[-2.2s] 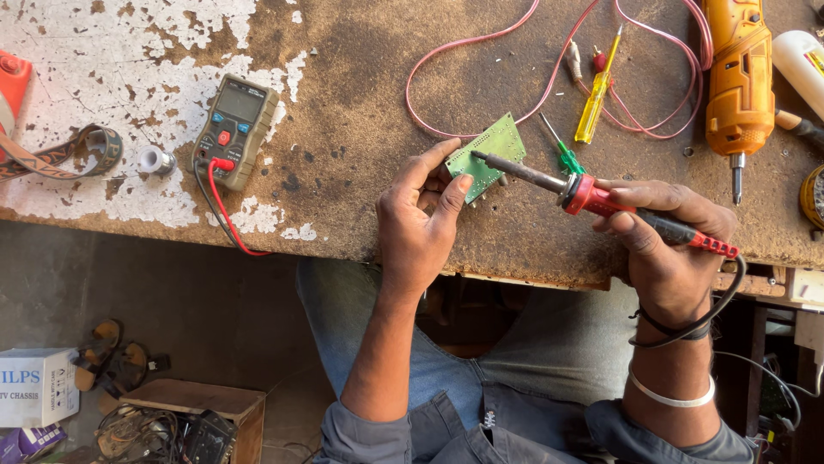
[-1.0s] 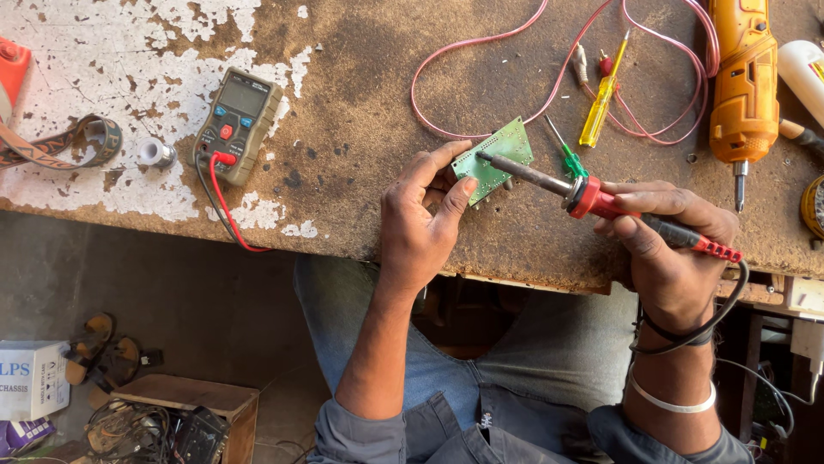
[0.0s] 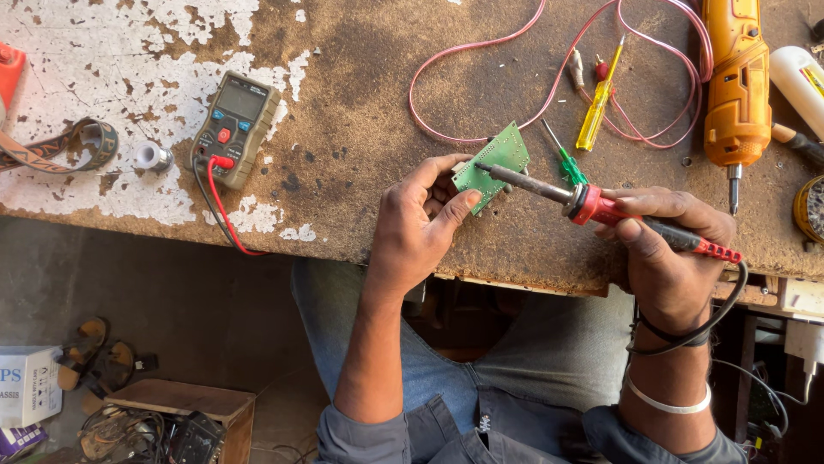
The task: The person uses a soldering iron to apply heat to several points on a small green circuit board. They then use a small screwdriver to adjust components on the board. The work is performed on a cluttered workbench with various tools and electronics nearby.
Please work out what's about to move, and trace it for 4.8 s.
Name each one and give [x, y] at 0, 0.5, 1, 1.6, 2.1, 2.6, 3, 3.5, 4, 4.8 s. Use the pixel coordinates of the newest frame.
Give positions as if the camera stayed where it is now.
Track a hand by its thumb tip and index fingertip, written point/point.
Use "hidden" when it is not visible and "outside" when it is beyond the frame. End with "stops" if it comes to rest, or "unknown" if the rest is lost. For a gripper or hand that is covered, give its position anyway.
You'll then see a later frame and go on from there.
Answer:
small green circuit board: [492, 166] [491, 167] [493, 171] [480, 170] [483, 174] [481, 179] [482, 180] [474, 168] [478, 163] [487, 164]
red and black soldering iron: [603, 209] [602, 211] [599, 214] [617, 201] [611, 204] [617, 207] [616, 208] [614, 208] [612, 212] [608, 216]
left hand: [478, 196]/[470, 164] [482, 198]/[469, 149] [481, 199]/[466, 164] [462, 182]/[458, 148] [463, 186]/[464, 152] [455, 186]/[466, 158] [457, 186]/[464, 157] [464, 202]/[435, 126] [461, 196]/[429, 123] [472, 195]/[438, 124]
right hand: [625, 225]/[620, 213] [619, 229]/[619, 218] [615, 230]/[616, 219] [632, 211]/[631, 200] [626, 214]/[627, 205] [638, 219]/[634, 211] [638, 217]/[632, 209] [635, 217]/[631, 210] [634, 220]/[628, 212] [625, 225]/[626, 217]

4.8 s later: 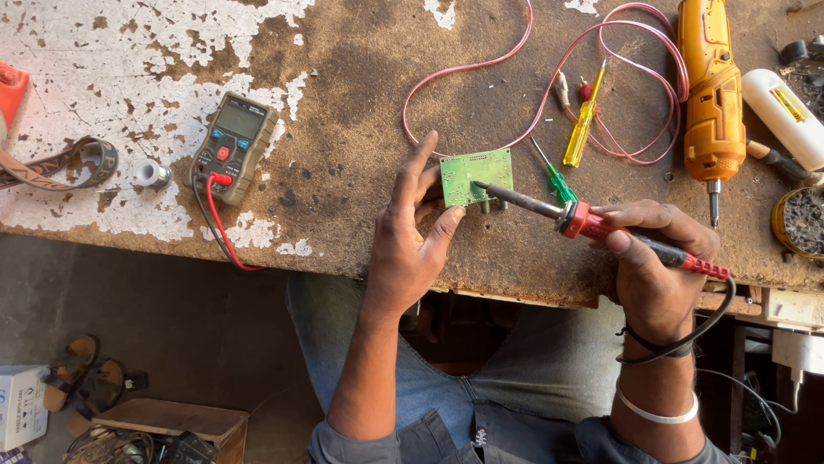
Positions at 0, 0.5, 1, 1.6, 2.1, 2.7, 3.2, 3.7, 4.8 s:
red and black soldering iron: [595, 227] [590, 228] [588, 228] [587, 225] [588, 223] [601, 217] [601, 220] [594, 226] [610, 215]
left hand: [462, 208]/[428, 140] [469, 210]/[448, 143] [470, 212]/[453, 148] [470, 210]/[452, 145] [470, 211]/[452, 147] [483, 225]/[450, 152] [482, 232]/[453, 162] [480, 226]/[449, 161] [456, 201]/[444, 164]
right hand: [611, 235]/[612, 227] [605, 236]/[605, 228] [605, 242]/[602, 232] [609, 239]/[602, 229] [611, 237]/[604, 228] [647, 205]/[612, 215] [641, 216]/[615, 220] [629, 234]/[609, 224] [651, 223]/[629, 212]

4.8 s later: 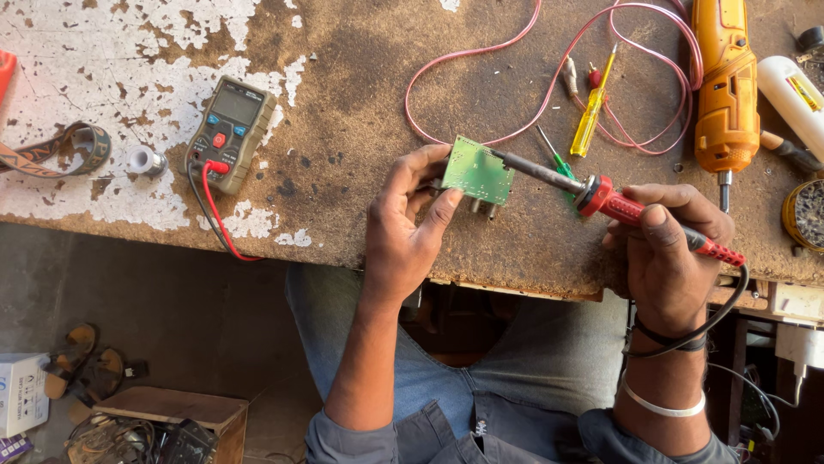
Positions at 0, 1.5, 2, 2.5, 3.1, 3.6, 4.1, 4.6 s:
small green circuit board: [478, 173] [500, 176] [493, 172] [493, 177] [492, 177] [496, 183] stops
red and black soldering iron: [615, 206] outside hidden hidden hidden hidden hidden hidden
small green screwdriver: [560, 161] [560, 161] [560, 161] [566, 175] [553, 195] [569, 190] stops
left hand: [460, 190]/[447, 152] [473, 197]/[462, 151] [480, 200]/[451, 137] [478, 207]/[454, 137] [498, 214]/[468, 167] [498, 223]/[466, 170] [496, 222]/[466, 173] [497, 222]/[472, 168]
right hand: [658, 214]/[635, 203] outside [627, 222]/[639, 189] [576, 187]/[584, 165] [570, 203]/[562, 182] [588, 195]/[581, 173] [585, 195]/[579, 175] [581, 196]/[578, 176]

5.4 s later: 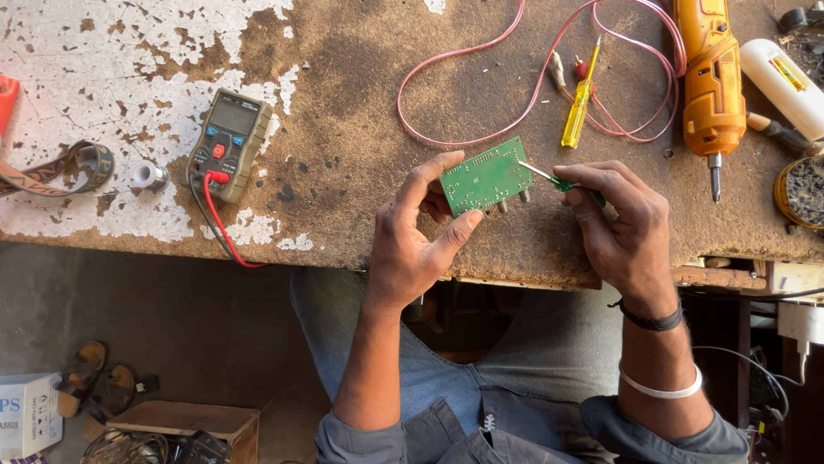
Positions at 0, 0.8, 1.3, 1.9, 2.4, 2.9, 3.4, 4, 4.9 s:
small green circuit board: [487, 178] [495, 192] [495, 215] [506, 227] stops
small green screwdriver: [561, 183] [564, 183] [564, 223] [570, 226] [569, 223] [571, 224] [562, 230] stops
left hand: [482, 216]/[460, 158] [483, 225]/[472, 182] [479, 221]/[479, 207] [502, 252]/[485, 235] [505, 259]/[496, 210] [507, 255]/[497, 192] [504, 259]/[487, 183] [502, 255]/[484, 181] [505, 254]/[487, 188]
right hand: [565, 191]/[561, 169] [577, 190]/[568, 170] [535, 238]/[535, 198] [543, 227]/[537, 200] [549, 230]/[542, 202] [554, 228]/[547, 202] [552, 235]/[545, 205] stops

